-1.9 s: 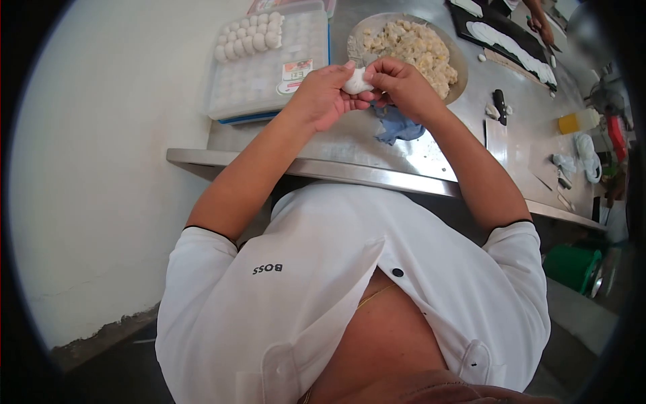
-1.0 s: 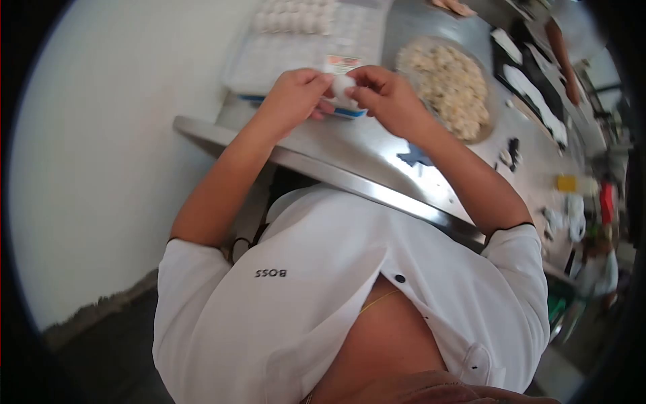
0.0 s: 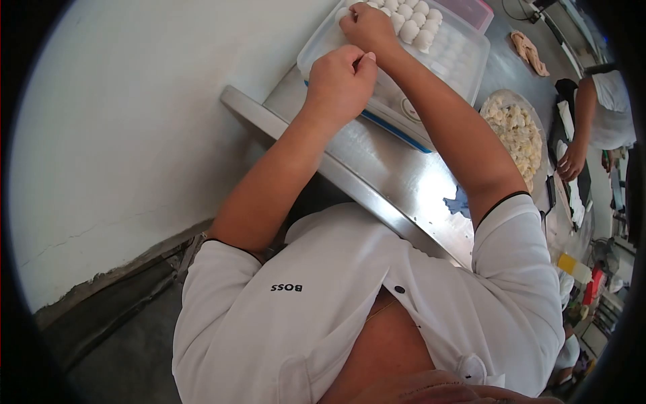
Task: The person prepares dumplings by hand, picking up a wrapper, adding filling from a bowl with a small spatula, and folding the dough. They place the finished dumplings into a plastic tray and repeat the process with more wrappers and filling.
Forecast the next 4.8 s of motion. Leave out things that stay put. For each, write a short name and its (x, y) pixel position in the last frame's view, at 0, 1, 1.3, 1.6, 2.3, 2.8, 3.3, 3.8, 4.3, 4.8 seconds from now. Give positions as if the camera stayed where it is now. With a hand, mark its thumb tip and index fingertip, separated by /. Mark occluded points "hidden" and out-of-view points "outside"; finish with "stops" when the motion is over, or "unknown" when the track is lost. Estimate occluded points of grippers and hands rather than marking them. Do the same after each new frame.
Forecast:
left hand: (375, 54)/(365, 62) (397, 82)/(386, 83) (446, 184)/(437, 173) (440, 209)/(433, 184) (473, 225)/(471, 216) (452, 233)/(448, 211) (452, 238)/(453, 215) (460, 235)/(459, 215) (458, 236)/(457, 217) (458, 230)/(453, 210)
right hand: (348, 14)/(353, 15) (460, 241)/(463, 245) (465, 247)/(461, 237) (466, 248)/(460, 246) (461, 244)/(456, 237) (483, 208)/(474, 206) (475, 209)/(475, 204) stops

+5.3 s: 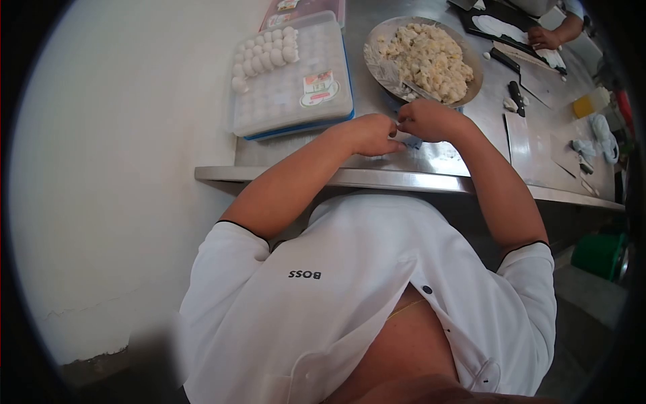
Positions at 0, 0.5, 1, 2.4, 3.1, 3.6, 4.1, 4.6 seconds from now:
left hand: (401, 147)/(392, 134) (399, 143)/(396, 129) (407, 146)/(405, 130) (400, 155)/(388, 137) (399, 157)/(390, 138) (399, 159)/(390, 141) (399, 156)/(390, 138) (396, 152)/(388, 134)

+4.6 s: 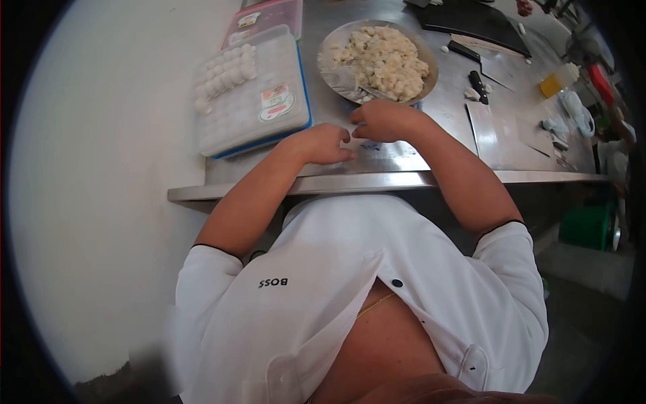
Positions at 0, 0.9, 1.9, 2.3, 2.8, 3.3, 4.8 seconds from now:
stack of white dumpling wrappers: (455, 24) (455, 24) (227, 102) (243, 54) (282, 61) (262, 59) (250, 56)
left hand: (353, 155)/(345, 138) (355, 141)/(350, 132) (191, 71)/(190, 71) (201, 29)/(210, 26) (191, 18)/(208, 6) (209, 51)/(212, 39) (213, 61)/(217, 50)
right hand: (361, 133)/(360, 121) (361, 133)/(356, 126) (356, 138)/(355, 124) (347, 124)/(350, 109) (287, 61)/(282, 54) (285, 54)/(291, 54) (283, 27)/(281, 31)

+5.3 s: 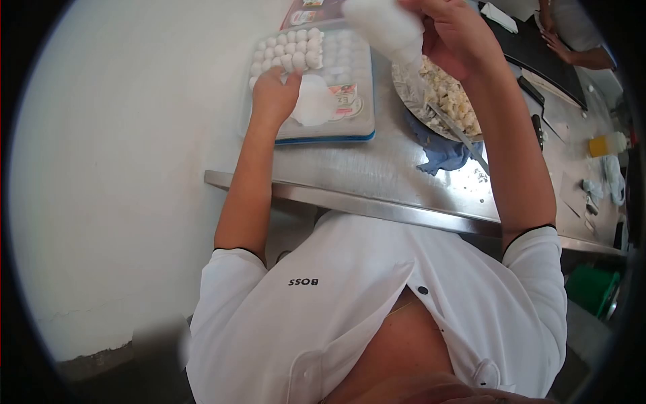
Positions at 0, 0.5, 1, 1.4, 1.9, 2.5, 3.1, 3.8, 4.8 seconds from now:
stack of white dumpling wrappers: (311, 99) (355, 96) (355, 107) (349, 109) (308, 91) (323, 97) (329, 103) (333, 95) (329, 93)
left hand: (300, 63)/(290, 60) (336, 70)/(358, 69) (352, 88)/(366, 84) (351, 87)/(365, 85) (303, 70)/(309, 70) (317, 74)/(332, 66) (323, 77)/(338, 71) (327, 73)/(341, 63) (316, 71)/(333, 63)
right hand: outside (383, 58)/(395, 57) (371, 79)/(374, 77) (366, 82)/(366, 80) (370, 40)/(369, 44) (344, 65)/(355, 53) (338, 76)/(345, 70) (355, 52)/(353, 57) (368, 72)/(375, 72)

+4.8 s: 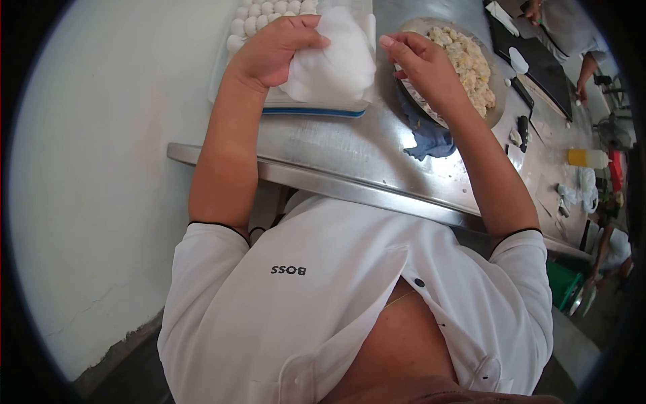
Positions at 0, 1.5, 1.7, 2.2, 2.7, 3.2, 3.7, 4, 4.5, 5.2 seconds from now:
stack of white dumpling wrappers: (333, 61) (347, 72) (345, 62) (314, 64) (353, 66) (355, 67) (360, 76) (358, 75) (357, 69) (297, 69)
left hand: (323, 33)/(342, 28) (349, 48)/(360, 51) (339, 38)/(348, 43) (305, 22)/(307, 22) (346, 44)/(359, 38) (354, 52)/(368, 44) (358, 54)/(368, 57) (355, 52)/(366, 54) (350, 48)/(361, 48) (273, 10)/(279, 7)
right hand: (384, 45)/(385, 46) (372, 39)/(368, 42) (389, 14)/(380, 18) outside (368, 44)/(361, 39) (374, 53)/(383, 37) (375, 55)/(378, 54) (374, 52)/(373, 50) (382, 41)/(373, 46) (336, 108)/(335, 92)

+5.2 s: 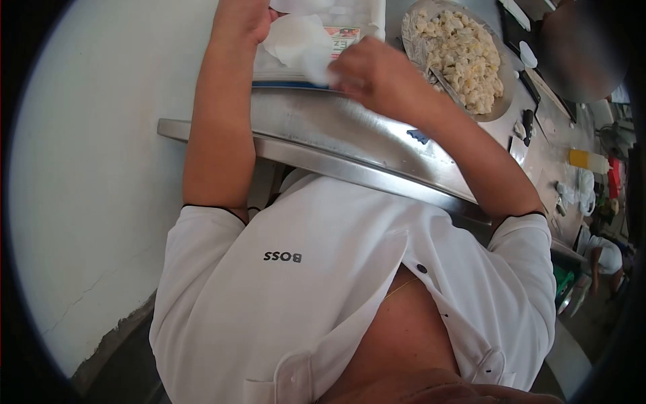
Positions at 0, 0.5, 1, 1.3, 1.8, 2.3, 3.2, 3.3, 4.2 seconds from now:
stack of white dumpling wrappers: (298, 42) (292, 37) (286, 31) stops
round white dumpling wrapper: (301, 5) (391, 43) (393, 40) (382, 48) (396, 39) (426, 14) (490, 78) (461, 79) (437, 117)
small metal spatula: (449, 91) (449, 91) (449, 91) (449, 91) (449, 91) (449, 91) (449, 91) (449, 87) (443, 50)
left hand: outside (372, 34)/(391, 25) (379, 30)/(385, 27) (382, 35)/(386, 29) (372, 29)/(380, 22) (341, 0)/outside (363, 69)/(369, 78) (408, 81)/(418, 94) (446, 108)/(438, 113)
right hand: (341, 83)/(340, 66) (411, 26)/(395, 23) (396, 38)/(411, 19) (391, 42)/(395, 38) (417, 23)/(405, 27) (455, 11)/(448, 13) (494, 73)/(486, 65) (463, 119)/(458, 96) (474, 72)/(465, 62)

